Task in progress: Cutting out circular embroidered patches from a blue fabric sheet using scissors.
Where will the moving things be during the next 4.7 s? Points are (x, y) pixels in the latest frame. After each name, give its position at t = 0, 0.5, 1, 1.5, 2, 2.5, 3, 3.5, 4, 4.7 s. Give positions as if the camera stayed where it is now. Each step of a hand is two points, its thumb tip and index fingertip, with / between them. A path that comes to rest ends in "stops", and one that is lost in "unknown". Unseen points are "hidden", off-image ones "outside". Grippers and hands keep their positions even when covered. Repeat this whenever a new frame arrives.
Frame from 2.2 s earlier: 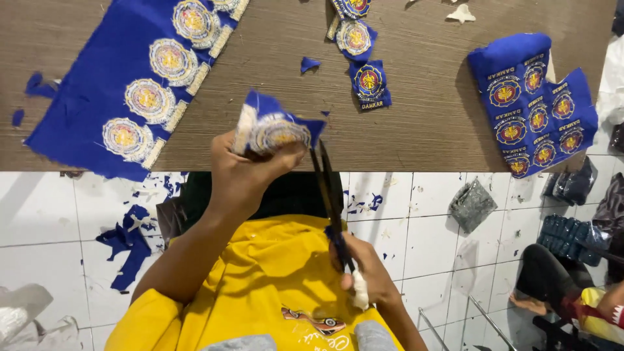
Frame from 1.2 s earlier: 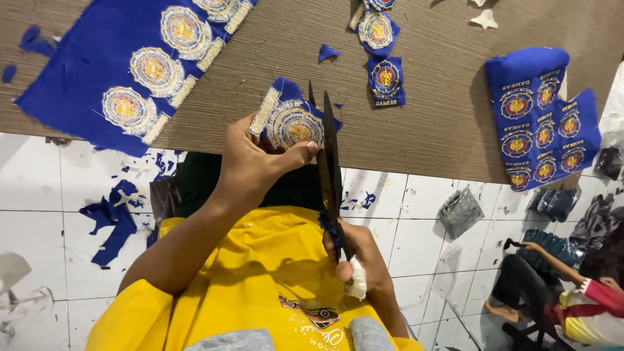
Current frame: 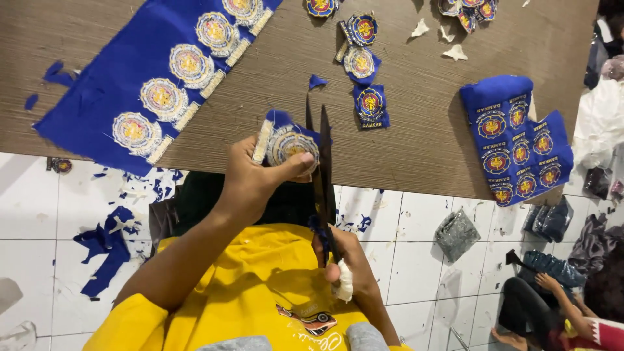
large black scissors: (324, 197) (328, 196) (336, 199) (335, 205) (335, 208) (335, 201) (338, 198) (339, 204) (338, 203) (328, 194)
round embroidered patch with blue edging, back side up: (290, 146) (298, 152) (309, 155) (303, 150) (303, 147) (307, 151) (308, 152) (304, 150) (303, 147) (299, 144)
left hand: (309, 157)/(300, 149) (316, 159)/(308, 152) (326, 162)/(316, 155) (322, 166)/(311, 161) (321, 165)/(306, 167) (327, 164)/(316, 158) (328, 162)/(318, 155) (325, 168)/(314, 163) (320, 168)/(313, 160) (316, 150)/(308, 143)
right hand: (337, 276)/(318, 255) (331, 269)/(319, 255) (338, 270)/(326, 254) (341, 276)/(334, 258) (345, 283)/(331, 261) (347, 277)/(322, 259) (345, 273)/(328, 258) (345, 280)/(335, 257) (345, 275)/(340, 255) (341, 267)/(320, 247)

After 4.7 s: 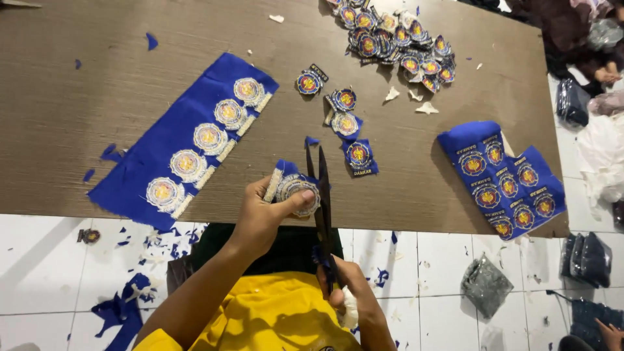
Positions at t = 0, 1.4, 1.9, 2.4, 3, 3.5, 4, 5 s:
round embroidered patch with blue edging, back side up: (295, 191) (300, 202) (304, 207) (303, 206) (305, 206) (304, 205) (300, 205) (305, 209)
left hand: (310, 194)/(304, 190) (314, 204)/(307, 204) (315, 206)/(310, 206) (318, 211)/(311, 209) stops
right hand: (339, 296)/(323, 285) (343, 293)/(324, 288) (341, 296)/(320, 288) (352, 302)/(332, 295) (350, 300)/(328, 292) (354, 300)/(332, 295) (350, 301)/(335, 296) (344, 295)/(325, 283)

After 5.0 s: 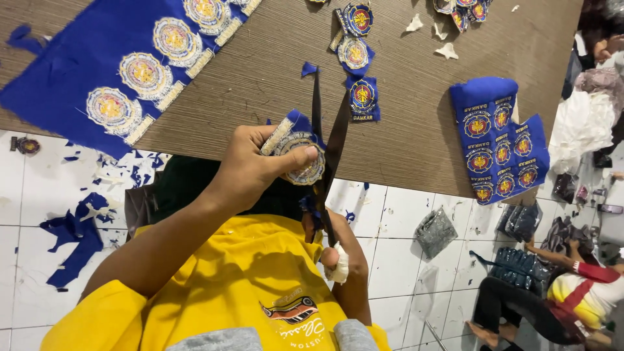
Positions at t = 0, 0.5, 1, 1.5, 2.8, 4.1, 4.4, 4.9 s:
large black scissors: (321, 183) (320, 179) (333, 171) (316, 205) (314, 194) (312, 186) (317, 188) (316, 195)
round embroidered patch with blue edging, back side up: (297, 153) (302, 152) (299, 141) (270, 111) (284, 135) (287, 142) stops
left hand: (315, 152)/(306, 156) (315, 149)/(310, 149) (317, 155)/(307, 141) (290, 135)/(275, 116) (296, 157)/(285, 135) (301, 156)/(297, 142) (301, 155)/(298, 140) (298, 161)/(292, 159)
right hand: (336, 258)/(309, 235) (331, 250)/(308, 230) (320, 233)/(308, 220) (325, 272)/(302, 248) (330, 261)/(315, 246) (326, 255)/(308, 244) (330, 256)/(312, 243) (329, 261)/(318, 249)

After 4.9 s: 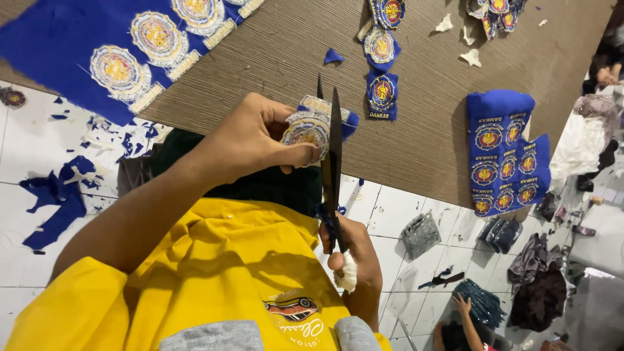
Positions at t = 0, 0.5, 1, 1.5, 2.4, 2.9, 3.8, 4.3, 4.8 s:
large black scissors: (331, 191) (325, 191) (325, 183) (329, 181) (332, 185) (331, 183) (322, 188) (323, 188) (332, 172)
round embroidered patch with blue edging, back side up: (310, 132) (302, 131) (309, 129) (314, 136) (314, 141) (316, 144) (344, 158) (341, 160) (319, 150)
left hand: (321, 155)/(314, 152) (302, 152)/(295, 148) (313, 144)/(315, 138) (321, 146)/(314, 148) (321, 153)/(319, 155) (326, 131)/(325, 125) (335, 162)/(304, 177) (329, 159)/(295, 172) (303, 154)/(291, 129)
right hand: (341, 262)/(324, 246) (334, 263)/(324, 250) (340, 253)/(315, 238) (336, 248)/(312, 235) (338, 255)/(323, 243) (335, 252)/(318, 237) (329, 249)/(308, 227) (329, 247)/(311, 237) (330, 234)/(313, 223)

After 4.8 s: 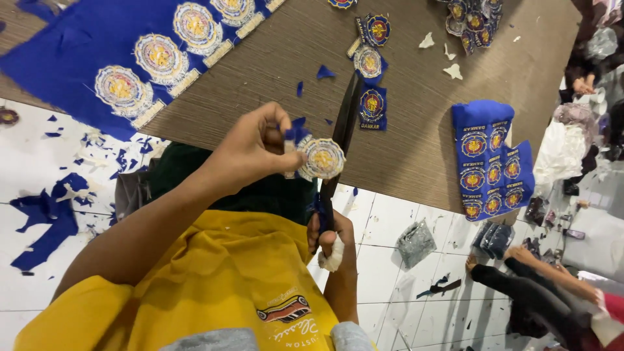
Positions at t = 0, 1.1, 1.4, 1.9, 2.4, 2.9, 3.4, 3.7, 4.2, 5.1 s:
large black scissors: (330, 179) (301, 194) (305, 190) (301, 189) (303, 186) (305, 187) (306, 188) (306, 190) (308, 197) (303, 195)
round embroidered patch with blue edging, back side up: (318, 158) (275, 132) (276, 133) (279, 140) (283, 145) (282, 148) (284, 151) (281, 153) (279, 157) (270, 154)
left hand: (302, 162)/(291, 138) (294, 134)/(286, 121) (297, 139)/(292, 123) (293, 139)/(279, 121) (301, 140)/(280, 119) (293, 141)/(263, 113) (300, 145)/(265, 116) (301, 154)/(269, 118) (296, 156)/(271, 116) (284, 159)/(267, 117)
right hand: (330, 239)/(312, 230) (315, 263)/(285, 227) (327, 269)/(298, 245) (314, 273)/(287, 244) (309, 263)/(293, 241) (316, 267)/(295, 242) (315, 265)/(300, 243) (316, 268)/(303, 245) (319, 270)/(309, 248) (316, 263)/(306, 251)

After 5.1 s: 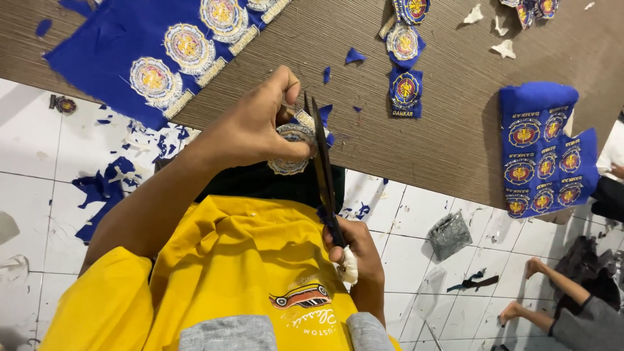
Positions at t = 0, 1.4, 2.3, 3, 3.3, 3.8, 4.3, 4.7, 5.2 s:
large black scissors: (326, 187) (328, 185) (335, 190) (335, 191) (335, 190) (334, 192) (337, 188) (335, 187) (344, 179)
round embroidered patch with blue edging, back side up: (292, 145) (313, 154) (321, 161) (321, 164) (322, 165) (322, 166) (322, 164) (320, 161) (323, 147)
left hand: (306, 151)/(289, 107) (327, 134)/(325, 130) (335, 141)/(333, 135) (335, 139)/(332, 141) (336, 141)/(333, 138) (337, 143)/(335, 140) (339, 143)/(335, 137) (336, 142)/(335, 138) (330, 146)/(335, 117)
right hand: (337, 258)/(328, 244) (330, 262)/(308, 233) (351, 263)/(315, 239) (347, 259)/(317, 236) (345, 257)/(319, 241) (341, 259)/(316, 240) (341, 255)/(320, 240) (340, 256)/(320, 239) (335, 235)/(322, 233)

